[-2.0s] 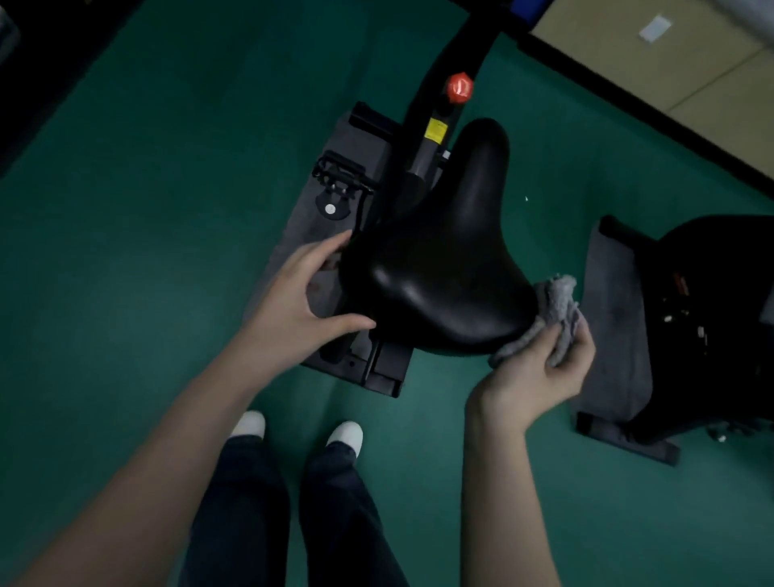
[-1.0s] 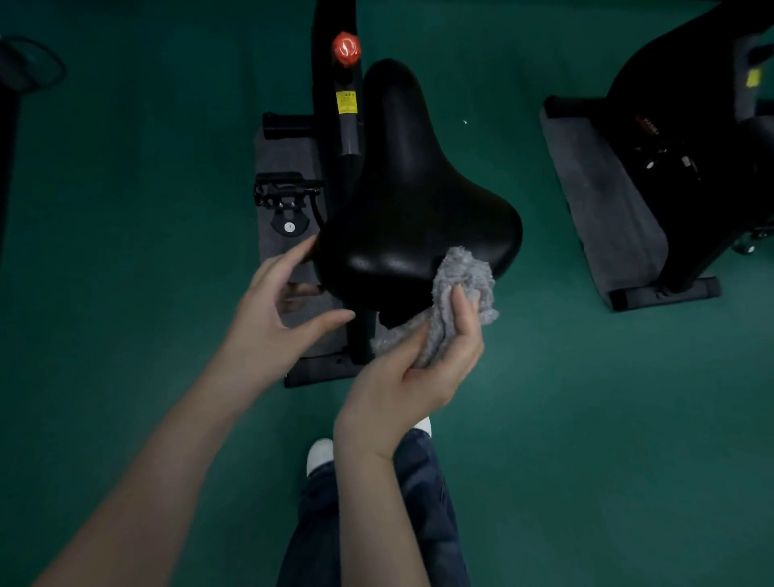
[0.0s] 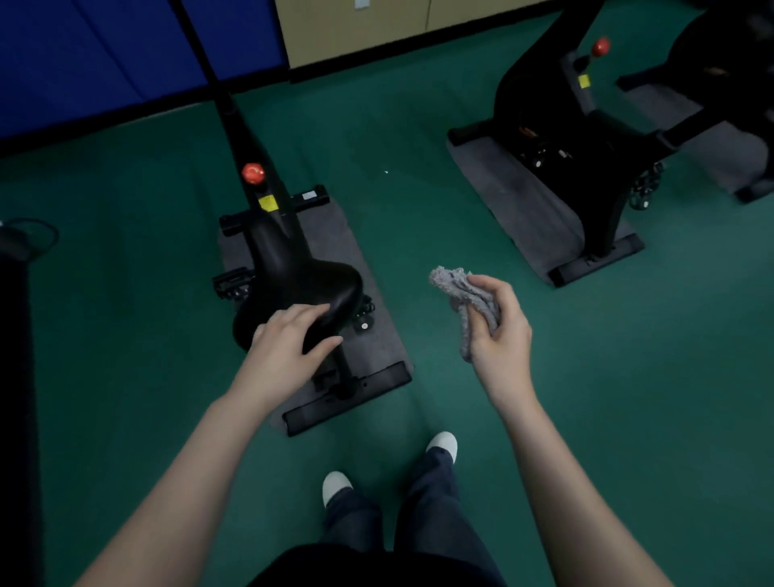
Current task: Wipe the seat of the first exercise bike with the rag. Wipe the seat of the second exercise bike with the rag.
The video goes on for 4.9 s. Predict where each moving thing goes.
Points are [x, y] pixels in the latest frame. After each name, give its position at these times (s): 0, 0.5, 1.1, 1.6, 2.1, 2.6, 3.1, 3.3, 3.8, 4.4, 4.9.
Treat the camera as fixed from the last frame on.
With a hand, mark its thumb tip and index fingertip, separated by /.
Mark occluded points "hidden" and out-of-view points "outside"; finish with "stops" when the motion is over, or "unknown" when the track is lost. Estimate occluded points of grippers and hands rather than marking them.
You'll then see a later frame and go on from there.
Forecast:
gray rag: [468, 303] [676, 316] outside outside outside outside outside outside outside outside [762, 21]
left hand: [340, 334]/[328, 299] [517, 313]/[504, 276] [646, 277]/[633, 248] [693, 175]/[675, 160] outside/[766, 151] outside outside outside outside outside/[749, 40] outside/[758, 44]
right hand: [470, 310]/[465, 283] [675, 321]/[680, 297] outside outside outside outside outside outside outside outside outside/[767, 26]

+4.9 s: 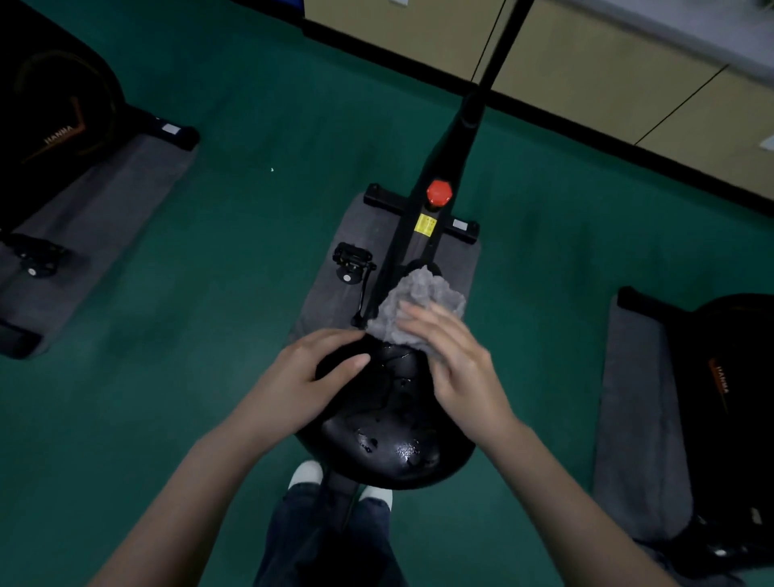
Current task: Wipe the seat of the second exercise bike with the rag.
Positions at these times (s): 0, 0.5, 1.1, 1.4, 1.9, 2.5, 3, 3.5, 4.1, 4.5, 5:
gray rag: [415, 306] [391, 282] [382, 275] [372, 300] [407, 258] [457, 368] [478, 404] [449, 404] [452, 414] [398, 405] [375, 357]
left hand: [365, 359]/[370, 335] [336, 368]/[348, 343] [335, 366]/[346, 340] [328, 359]/[345, 340] [328, 363]/[346, 341] [331, 377]/[345, 344] [354, 404]/[344, 344] [357, 502]/[329, 349] [357, 494]/[331, 354] stops
right hand: [433, 345]/[404, 318] [403, 302]/[380, 287] [372, 278]/[377, 278] [360, 295]/[363, 294] [406, 240]/[402, 247] [449, 357]/[442, 349] [472, 398]/[464, 383] [447, 436]/[440, 409] [453, 445]/[454, 417] [410, 437]/[393, 413] [380, 385]/[361, 366]

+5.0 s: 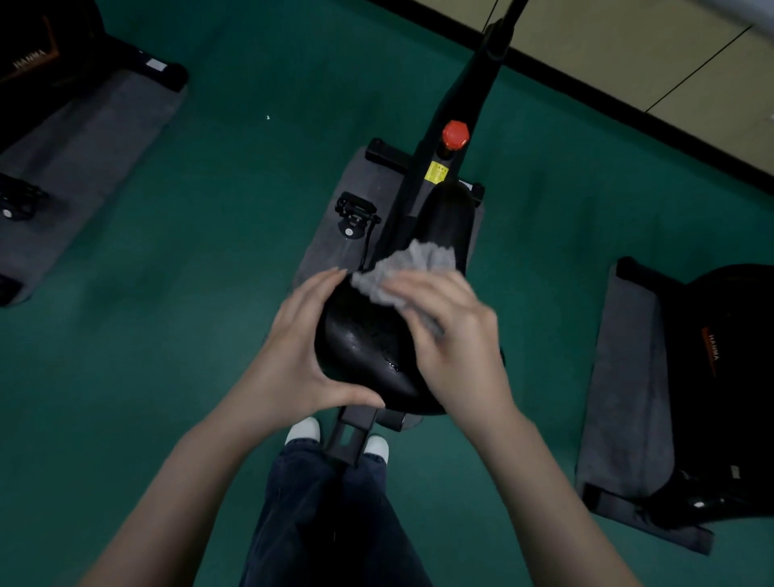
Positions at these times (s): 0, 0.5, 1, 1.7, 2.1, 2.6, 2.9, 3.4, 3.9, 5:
gray rag: [408, 274] [407, 285] [496, 359] [501, 397] [500, 383] [414, 363] [322, 291] [338, 365] [288, 339] [394, 370]
left hand: [392, 407]/[352, 269] [385, 406]/[353, 266] [378, 407]/[355, 268] [381, 415]/[356, 273] [373, 400]/[306, 283] [397, 417]/[301, 320] [399, 411]/[305, 318] [384, 414]/[300, 334] [395, 402]/[327, 348] [345, 388]/[304, 315]
right hand: [412, 304]/[391, 282] [412, 319]/[394, 293] [496, 376]/[510, 348] [496, 409]/[521, 394] [482, 406]/[509, 378] [430, 399]/[395, 382] [348, 316]/[309, 307] [385, 375]/[348, 406] [310, 332]/[285, 354] [390, 398]/[374, 372]

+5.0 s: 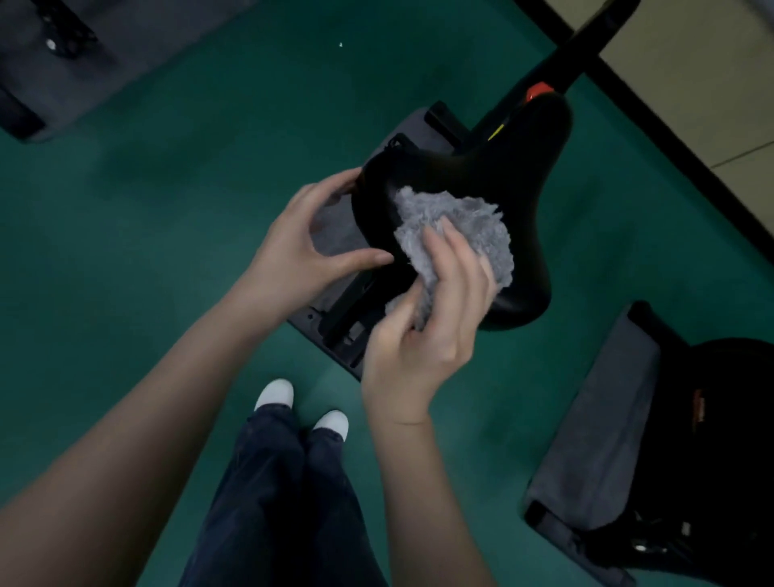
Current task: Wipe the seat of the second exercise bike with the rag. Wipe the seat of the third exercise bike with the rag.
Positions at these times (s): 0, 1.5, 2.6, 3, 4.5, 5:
gray rag: [452, 242] [677, 498] outside outside outside outside
left hand: [388, 253]/[364, 169] [477, 289]/[466, 199] outside outside outside outside
right hand: [435, 274]/[430, 237] [681, 505]/[707, 478] outside outside outside outside

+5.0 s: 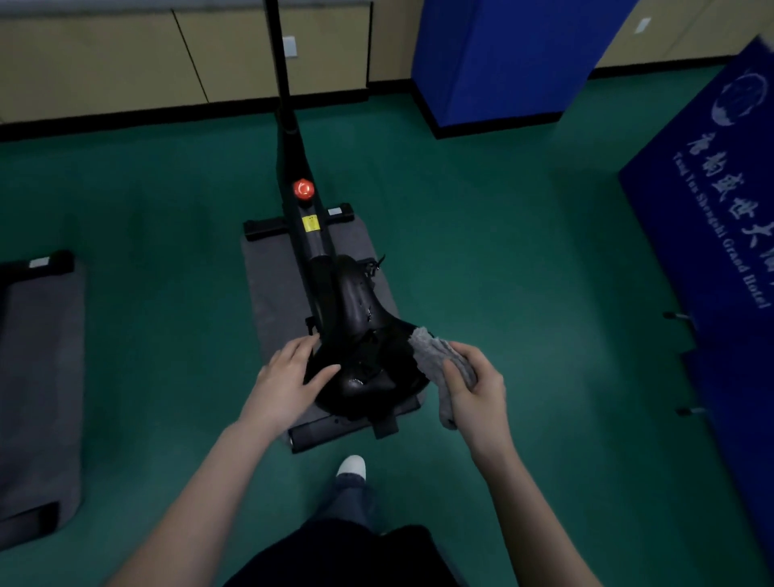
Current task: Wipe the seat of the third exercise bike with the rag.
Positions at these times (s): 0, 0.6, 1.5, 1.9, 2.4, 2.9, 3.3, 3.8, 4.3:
gray rag: [439, 366] [397, 260] [342, 293] [320, 275] [371, 271] [371, 334] [380, 347] [403, 329] [422, 320]
left hand: [335, 362]/[316, 329] [340, 355]/[320, 334] [339, 355]/[324, 342] [333, 355]/[326, 345] [336, 360]/[325, 344] [359, 387]/[320, 343] [373, 411]/[321, 345] stops
right hand: [445, 361]/[440, 348] [404, 269]/[393, 253] [364, 310]/[341, 314] [325, 262]/[311, 274] [370, 273]/[360, 268] [394, 356]/[367, 346] [405, 368]/[377, 361] [429, 346]/[402, 338] [422, 319]/[411, 311]

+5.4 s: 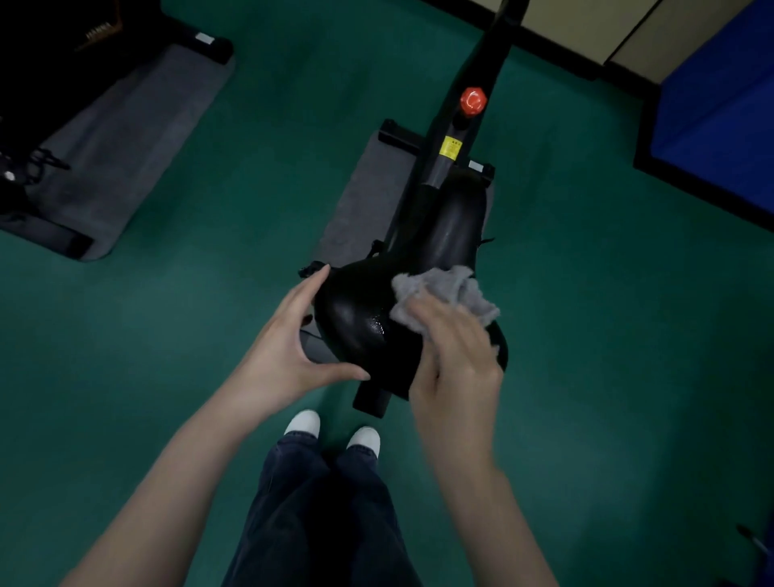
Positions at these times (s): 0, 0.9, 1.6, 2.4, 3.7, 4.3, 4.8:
gray rag: [441, 297] [409, 280] [389, 239] [334, 260] [397, 356] [360, 361] [313, 326]
left hand: [371, 375]/[331, 264] [369, 372]/[322, 275] [355, 365]/[323, 282] [355, 366]/[317, 287] [424, 389]/[357, 358] [429, 391]/[371, 351] [431, 400]/[363, 345]
right hand: [438, 341]/[417, 306] [440, 309]/[407, 285] [417, 261]/[383, 240] [327, 260]/[323, 260] [411, 381]/[395, 384] [380, 395]/[375, 404] [312, 337]/[305, 344]

